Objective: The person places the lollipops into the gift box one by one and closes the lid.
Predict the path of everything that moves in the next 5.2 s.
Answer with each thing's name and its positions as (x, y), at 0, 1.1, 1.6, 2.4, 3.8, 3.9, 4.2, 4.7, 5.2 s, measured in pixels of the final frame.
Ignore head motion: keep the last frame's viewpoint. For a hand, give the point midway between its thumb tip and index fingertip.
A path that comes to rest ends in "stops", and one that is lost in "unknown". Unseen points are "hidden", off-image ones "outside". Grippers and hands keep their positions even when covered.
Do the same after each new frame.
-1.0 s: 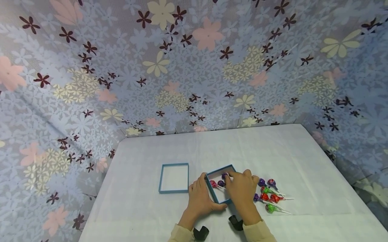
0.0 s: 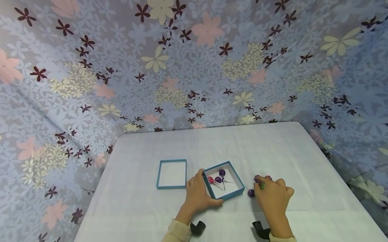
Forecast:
purple lollipop: (251, 193) (251, 193) (251, 193) (252, 192) (247, 175) (246, 175) (244, 175) (240, 173) (227, 173)
right hand: (261, 180) (256, 192) (255, 193) (254, 190) (250, 174) (249, 174) (248, 173) (243, 171) (231, 171)

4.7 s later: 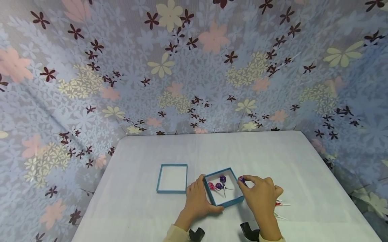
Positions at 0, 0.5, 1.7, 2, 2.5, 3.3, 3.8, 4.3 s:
purple lollipop: (242, 179) (228, 179) (225, 179) (225, 178) (227, 180) stops
right hand: (244, 177) (232, 177) (228, 177) (228, 176) (230, 178) (231, 183) stops

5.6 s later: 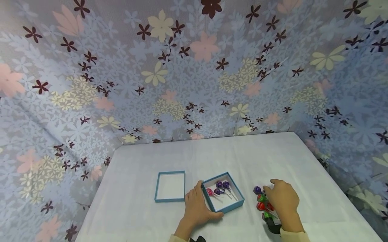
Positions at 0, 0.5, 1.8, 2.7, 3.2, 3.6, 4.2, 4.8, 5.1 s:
purple and red lollipop: hidden (268, 189) (267, 190) (268, 186) (265, 181) (259, 180) (249, 178) (245, 175) (243, 175)
right hand: (272, 184) (272, 187) (273, 190) (273, 187) (269, 182) (264, 181) (254, 178) (249, 175) (248, 175)

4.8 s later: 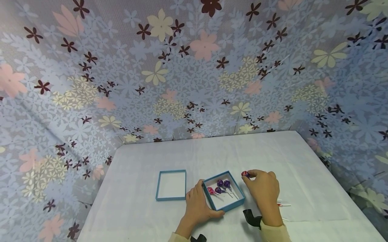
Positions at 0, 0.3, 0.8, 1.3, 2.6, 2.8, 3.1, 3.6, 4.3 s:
purple and red lollipop: (246, 174) (244, 174) (240, 175) (232, 176) (215, 185) (214, 185) (213, 187) (212, 189) (212, 190)
right hand: (250, 174) (249, 174) (245, 175) (235, 177) (218, 185) (218, 185) (217, 188) (217, 190) (217, 192)

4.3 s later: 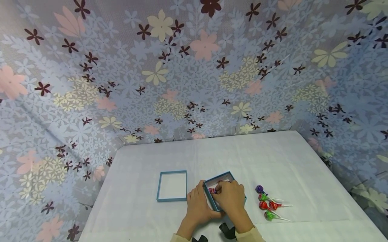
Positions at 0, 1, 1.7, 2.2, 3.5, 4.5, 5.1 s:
right hand: (218, 192) (220, 197) (221, 197) (240, 186) (262, 190) (267, 189) (265, 185)

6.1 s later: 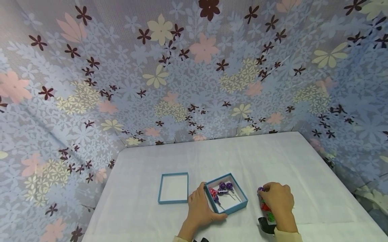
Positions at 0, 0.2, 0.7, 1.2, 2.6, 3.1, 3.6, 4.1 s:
purple lollipop: (261, 190) (261, 189) (261, 188) (261, 187) (259, 183) (257, 181) (255, 180) (248, 179)
right hand: (266, 190) (266, 190) (267, 189) (266, 188) (263, 183) (261, 182) (259, 181) (252, 178)

